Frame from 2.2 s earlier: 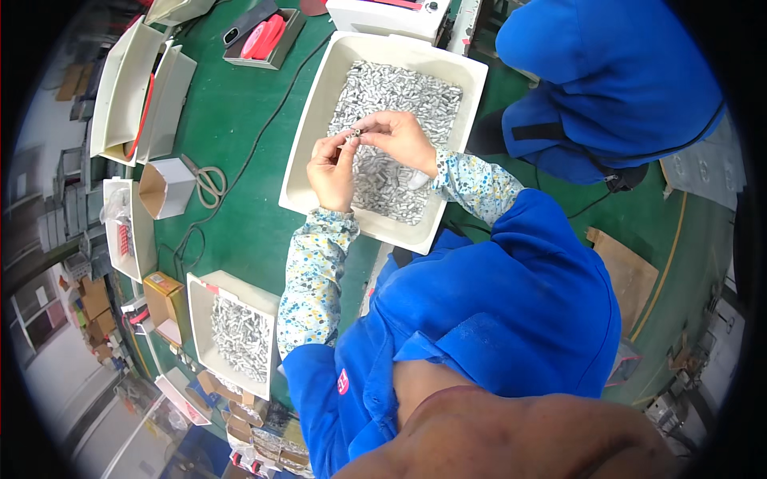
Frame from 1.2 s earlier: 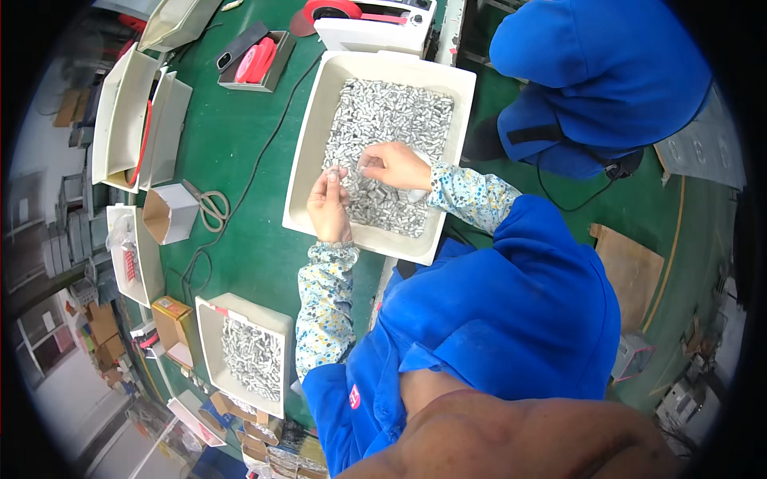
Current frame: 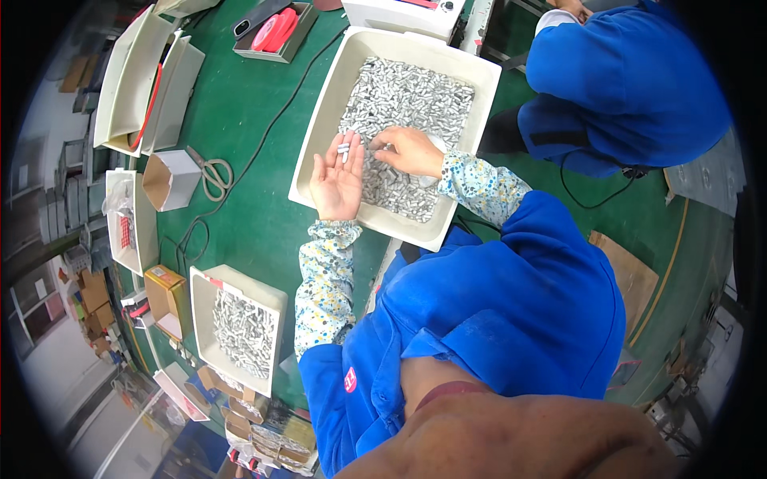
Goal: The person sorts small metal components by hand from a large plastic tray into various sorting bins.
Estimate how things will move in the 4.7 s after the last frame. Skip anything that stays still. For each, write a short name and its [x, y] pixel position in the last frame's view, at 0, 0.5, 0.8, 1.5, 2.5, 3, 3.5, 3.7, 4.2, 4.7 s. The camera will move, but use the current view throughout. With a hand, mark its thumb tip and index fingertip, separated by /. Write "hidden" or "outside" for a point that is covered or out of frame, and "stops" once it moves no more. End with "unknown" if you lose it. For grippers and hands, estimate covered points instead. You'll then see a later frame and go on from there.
handful of small silver metal components: [343, 150] [346, 154] [348, 156] [349, 221] [350, 237] [353, 237] [354, 238] [353, 238] [352, 238] [358, 242]
small silver metal cylinder: hidden hidden hidden hidden [383, 99] [378, 114] [379, 123] [377, 128] [376, 137] hidden
right hand: [379, 155]/[377, 150] [379, 158]/[376, 153] [379, 161]/[376, 154] [398, 168]/[396, 160] [389, 101]/[391, 101] [384, 120]/[375, 112] [383, 125]/[377, 122] [384, 130]/[378, 125] [384, 140]/[376, 135] [388, 201]/[386, 197]

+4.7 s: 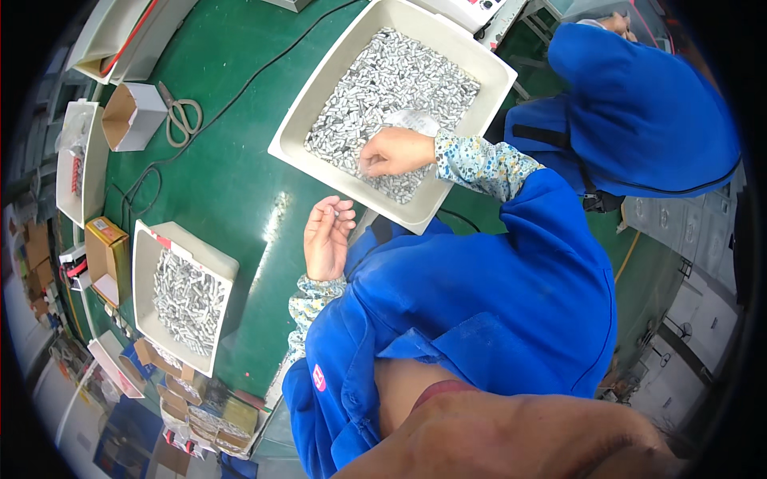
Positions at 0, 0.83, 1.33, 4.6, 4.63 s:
handful of small silver metal components: [336, 213] [327, 223] [326, 224] [322, 232] [322, 232]
left hand: [327, 208]/[335, 198] [318, 220]/[324, 210] [317, 221]/[323, 212] [311, 225]/[320, 215] [311, 224]/[321, 215]
right hand: [374, 175]/[371, 171] [411, 73]/[394, 74] [403, 88]/[399, 86] [378, 104]/[374, 101] [375, 104]/[372, 100]

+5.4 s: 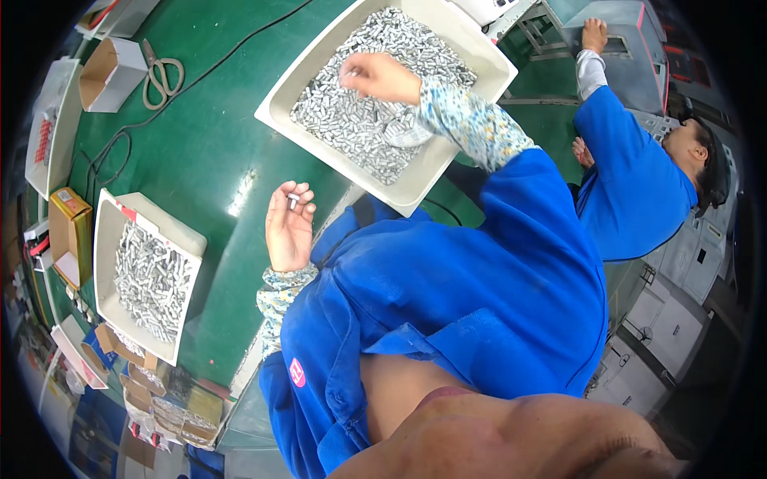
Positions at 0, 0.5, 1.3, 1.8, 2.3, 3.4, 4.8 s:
handful of small silver metal components: [292, 200] [310, 211] [302, 213] [299, 213] [305, 211] [298, 212] [295, 213]
round white plastic dish: [405, 125] [405, 125] [429, 52] [429, 41] stops
left hand: [278, 193]/[292, 183] [297, 197]/[309, 194] [290, 198]/[298, 189] [291, 202]/[298, 191] [296, 200]/[303, 189] [286, 202]/[293, 192] [281, 201]/[293, 192]
right hand: [343, 86]/[342, 80] [356, 147]/[340, 141] [431, 44]/[425, 21] [443, 14]/[441, 3] [371, 157]/[347, 157] [365, 101]/[351, 94] [385, 106]/[369, 90]

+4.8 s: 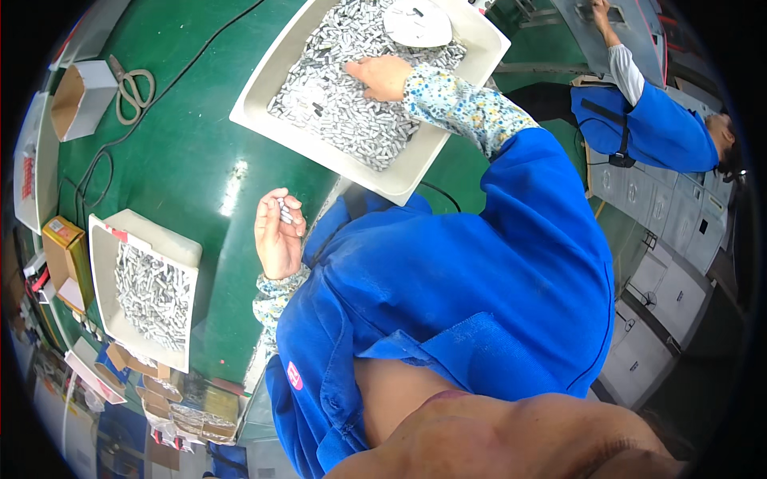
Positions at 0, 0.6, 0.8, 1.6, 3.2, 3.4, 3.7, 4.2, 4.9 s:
handful of small silver metal components: [285, 212] [285, 214] [288, 212] [311, 197] [303, 196] [304, 195] [304, 194] [303, 197] [297, 194]
left hand: [269, 201]/[281, 191] [269, 202]/[281, 193] [270, 199]/[284, 192] [295, 179]/[310, 173] [292, 184]/[303, 175] unknown
right hand: [370, 89]/[352, 73] [395, 104]/[395, 101] [381, 120]/[380, 117] [349, 101]/[334, 91] [321, 108]/[324, 103] [323, 105]/[325, 101] [318, 143]/[315, 140] [316, 107]/[313, 105] [292, 111]/[289, 106]

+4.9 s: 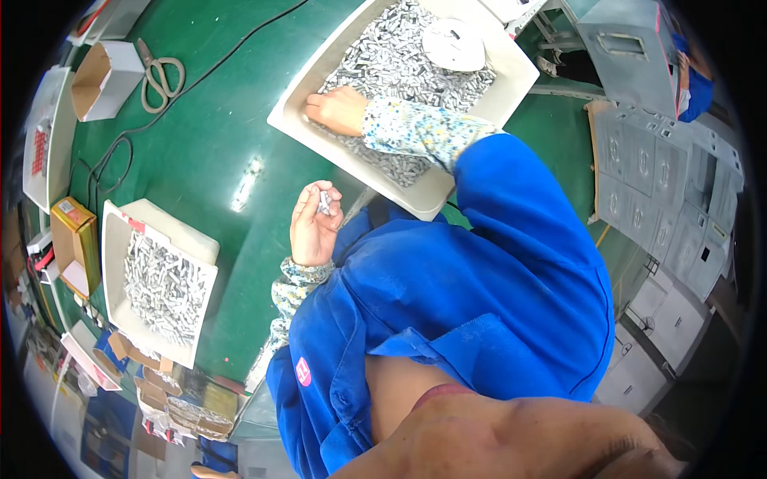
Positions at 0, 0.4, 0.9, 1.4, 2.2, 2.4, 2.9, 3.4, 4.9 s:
handful of small silver metal components: [325, 202] [326, 200] [324, 208] [324, 217] [325, 214] [327, 212] [324, 211] [324, 211] [339, 208]
right hand: [322, 118]/[319, 113] [349, 145]/[347, 141] [371, 132]/[353, 128] [386, 120]/[365, 92] [378, 130]/[357, 126] [363, 118]/[344, 113] [349, 100]/[349, 100] [354, 116]/[350, 109] [354, 193]/[346, 185]

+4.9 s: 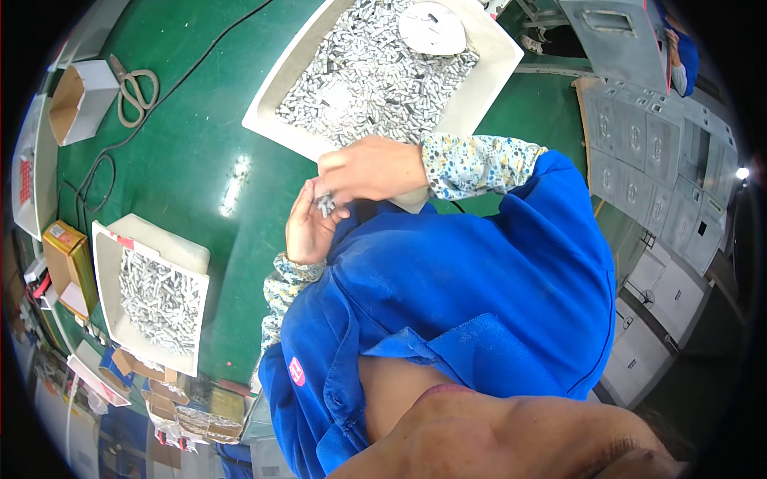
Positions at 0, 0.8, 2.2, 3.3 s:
right hand: [339, 189]/[330, 181] [338, 67]/[334, 66] [356, 85]/[337, 79] [324, 129]/[325, 126]

